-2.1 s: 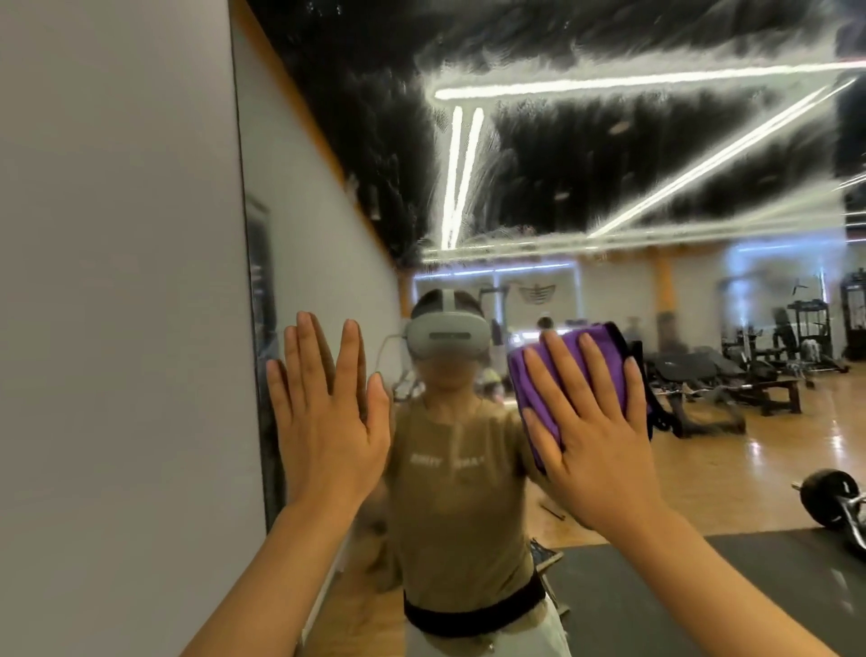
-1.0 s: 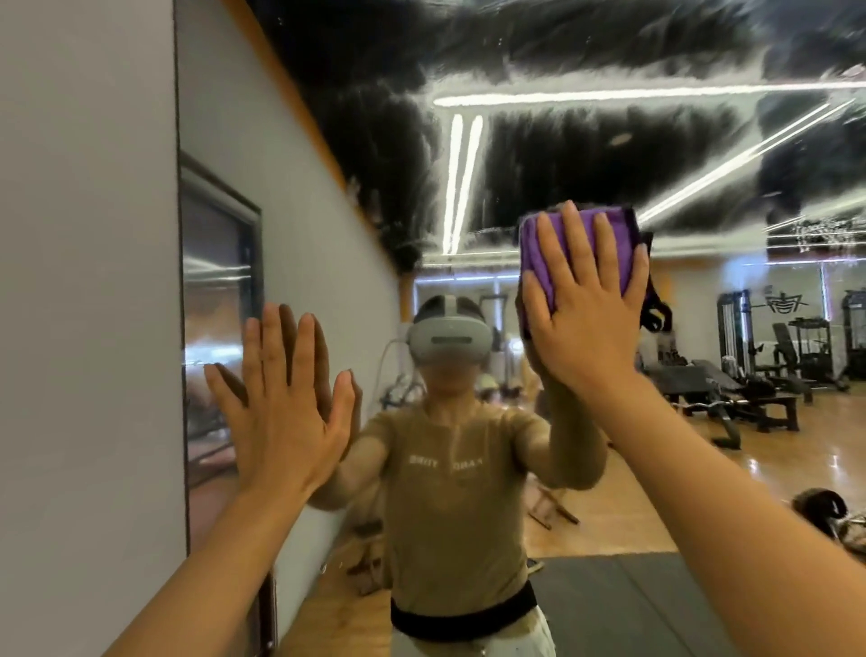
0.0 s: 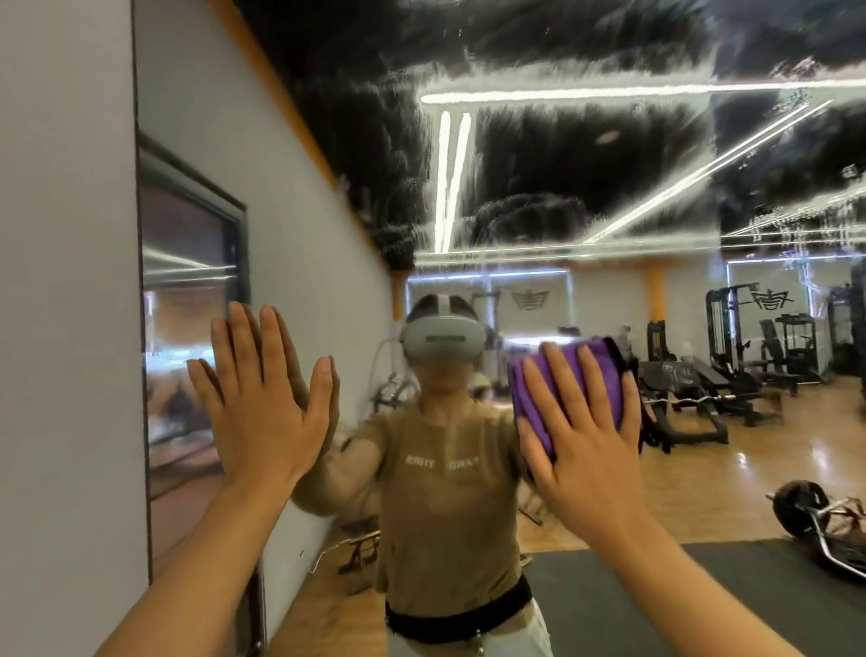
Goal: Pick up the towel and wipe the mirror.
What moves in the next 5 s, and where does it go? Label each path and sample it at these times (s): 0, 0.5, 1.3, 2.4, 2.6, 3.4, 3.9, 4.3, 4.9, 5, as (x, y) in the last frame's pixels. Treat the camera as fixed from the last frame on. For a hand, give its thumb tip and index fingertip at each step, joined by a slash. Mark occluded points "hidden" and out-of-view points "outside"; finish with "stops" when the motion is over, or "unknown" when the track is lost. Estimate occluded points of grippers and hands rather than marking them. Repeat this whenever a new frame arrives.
purple towel with black trim: (571, 394) (581, 252) (644, 350) (662, 309) (661, 293) (663, 348) (671, 445) (665, 467) (634, 362) (630, 438)
right hand: (526, 419)/(533, 356) (532, 269)/(543, 213) (600, 364)/(613, 304) (613, 323)/(623, 267) (610, 302)/(626, 244) (617, 362)/(633, 302) (624, 459)/(628, 398) (623, 486)/(632, 425) (588, 378)/(603, 319) (585, 457)/(599, 396)

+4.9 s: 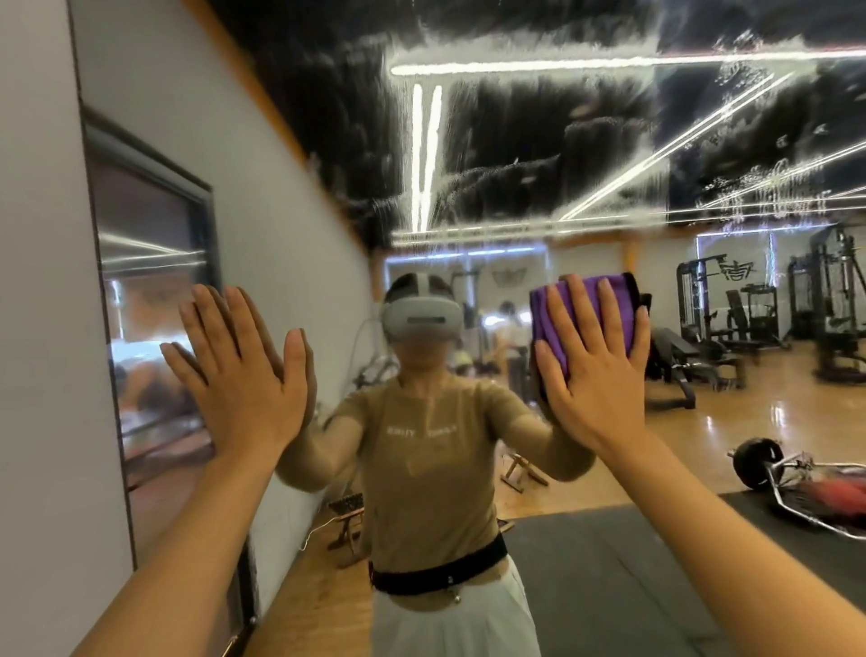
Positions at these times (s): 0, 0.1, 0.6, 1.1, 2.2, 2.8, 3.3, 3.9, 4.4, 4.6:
purple towel with black trim: (587, 326) (584, 397) (533, 282) (538, 451) (449, 335) (389, 327) (374, 487) (333, 478) (305, 332) (293, 488)
left hand: (291, 330)/(222, 286) (291, 331)/(222, 287) (290, 328)/(216, 286) (289, 328)/(220, 287) (292, 336)/(225, 289) (264, 357)/(231, 293) (243, 370)/(232, 304) (228, 371)/(229, 310) (210, 376)/(217, 312) (203, 372)/(216, 312)
right hand: (545, 343)/(560, 287) (544, 416)/(556, 360) (489, 297)/(499, 242) (496, 474)/(499, 416) (405, 353)/(419, 297) (346, 351)/(354, 296) (334, 522)/(332, 459) (294, 515)/(287, 454) (261, 360)/(271, 302) (261, 530)/(244, 472)

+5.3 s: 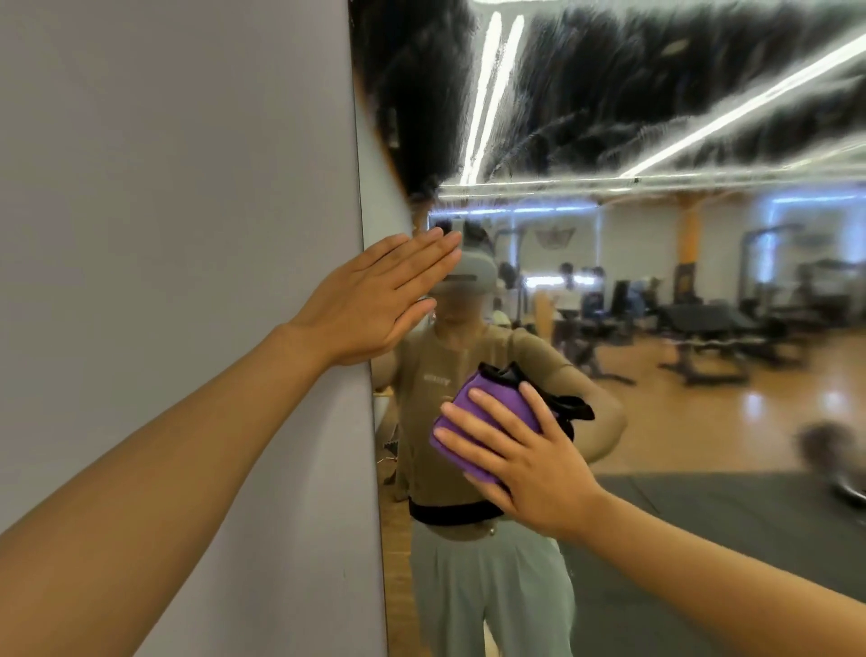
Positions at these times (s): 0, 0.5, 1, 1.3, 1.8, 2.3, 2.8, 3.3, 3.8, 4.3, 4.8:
purple towel with black trim: (492, 423) (467, 352) (422, 363) (421, 470) (437, 420) (458, 436) (463, 529) (498, 500) (548, 381) (570, 433) (590, 525)
left hand: (430, 296)/(450, 243) (414, 282)/(435, 230) (411, 280)/(437, 232) (430, 300)/(439, 233) (450, 324)/(438, 234) (468, 335)/(431, 239) (472, 333)/(430, 244) (468, 314)/(429, 242) (470, 310)/(426, 243) stops
right hand: (469, 464)/(441, 417) (436, 393)/(417, 338) (401, 398)/(368, 355) (409, 513)/(366, 475) (412, 456)/(386, 410) (434, 473)/(409, 424) (455, 570)/(410, 535) (481, 542)/(448, 495) (509, 409)/(502, 357) (533, 461)/(522, 410) (565, 567)/(546, 512)

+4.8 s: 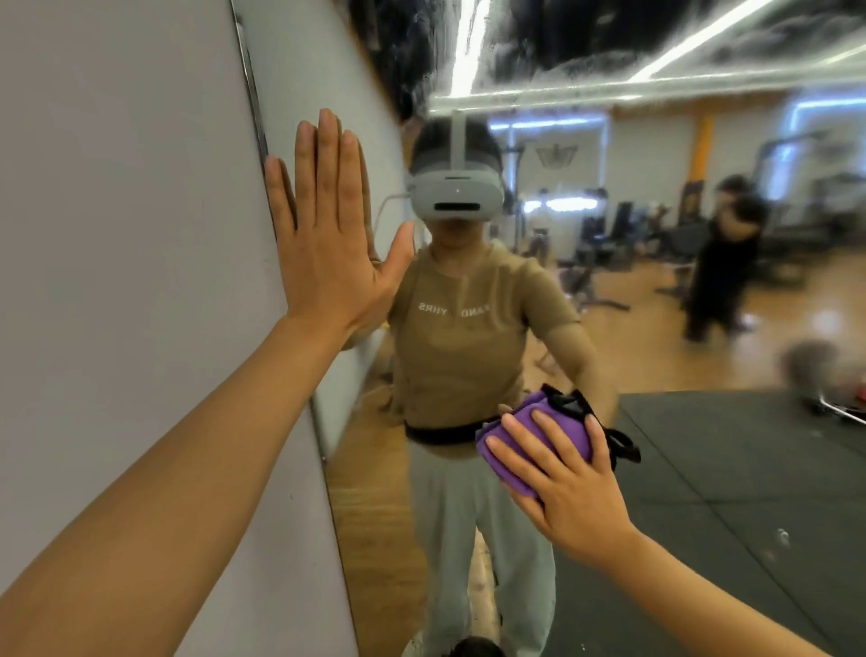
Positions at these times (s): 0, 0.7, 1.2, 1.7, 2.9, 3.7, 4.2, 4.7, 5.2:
purple towel with black trim: (536, 442) (566, 444) (597, 379) (629, 279) (738, 390) (782, 332) (830, 310) outside (854, 309)
left hand: (402, 209)/(337, 129) (404, 211)/(334, 125) (396, 192)/(332, 122) (389, 170)/(331, 120) (386, 184)/(327, 126) (387, 184)/(335, 126) (391, 182)/(332, 128) stops
right hand: (510, 481)/(491, 430) (535, 479)/(525, 427) (554, 408)/(561, 354) (577, 300)/(589, 240) (679, 406)/(695, 350) (719, 350)/(740, 286) (769, 326)/(807, 261) (811, 197)/(846, 120) (790, 331)/(818, 263)

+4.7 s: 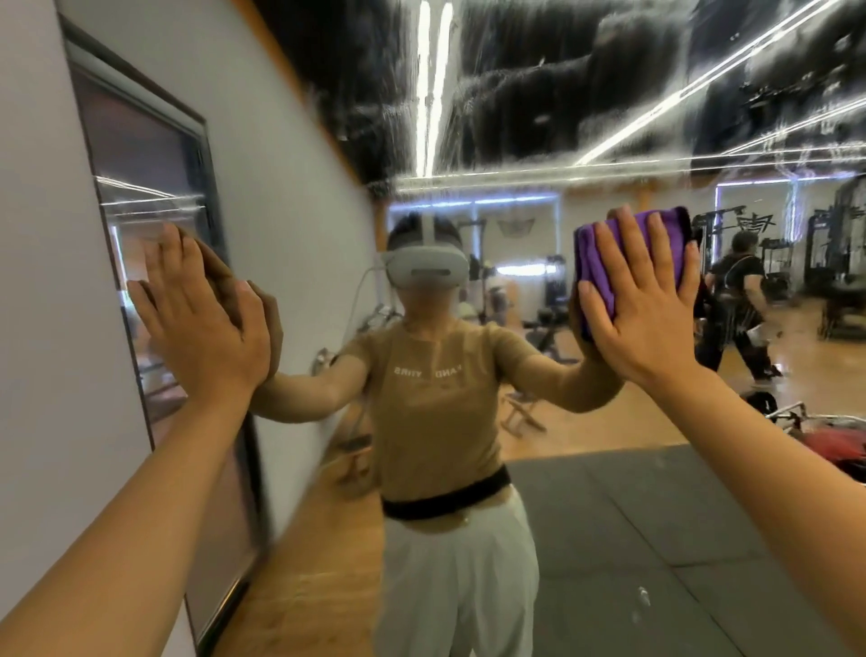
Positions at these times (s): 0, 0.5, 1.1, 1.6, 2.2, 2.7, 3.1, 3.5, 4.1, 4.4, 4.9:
purple towel with black trim: (633, 263) (638, 374) (636, 336) (632, 376) (632, 449) (627, 429) (630, 446) (636, 507) (630, 522) (631, 477) (643, 543)
left hand: (228, 278)/(173, 233) (233, 278)/(178, 237) (233, 283)/(174, 239) (234, 282)/(178, 241) (237, 287)/(181, 240) (325, 354)/(299, 300) (437, 454)/(422, 403) (432, 448)/(422, 398) (432, 452)/(416, 396) (452, 464)/(419, 412) (464, 487)/(429, 434)
right hand: (586, 283)/(605, 223) (595, 394)/(609, 335) (595, 352)/(612, 295) (587, 391)/(602, 334) (592, 468)/(600, 410) (585, 447)/(596, 392) (587, 462)/(600, 409) (594, 519)/(605, 467) (589, 540)/(598, 486) (587, 496)/(596, 445) (601, 555)/(612, 503)

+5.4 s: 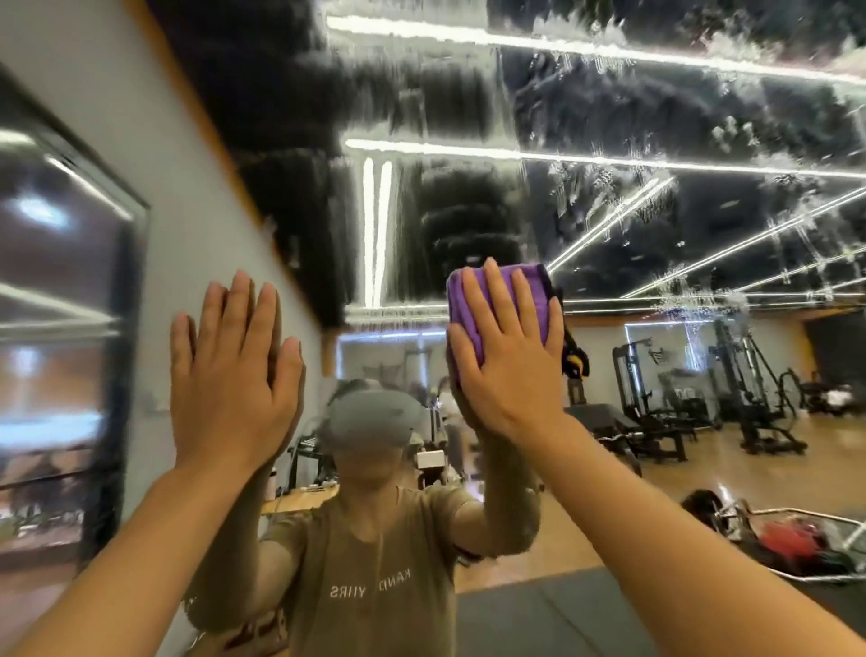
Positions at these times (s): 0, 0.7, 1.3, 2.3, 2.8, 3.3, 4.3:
purple towel with black trim: (501, 313) (500, 340) (521, 488) (477, 348) (496, 533) (444, 323) (428, 393)
left hand: (290, 334)/(258, 276) (304, 385)/(269, 320) (329, 461)/(289, 389) (329, 530)/(294, 454) (324, 531)/(296, 454) (325, 533)/(294, 454) (310, 540)/(289, 459)
right hand: (455, 326)/(469, 267) (454, 351)/(467, 290) (472, 507)/(480, 433) (432, 368)/(439, 303) (439, 572)/(441, 492) (401, 345)/(396, 283) (383, 403)/(394, 338)

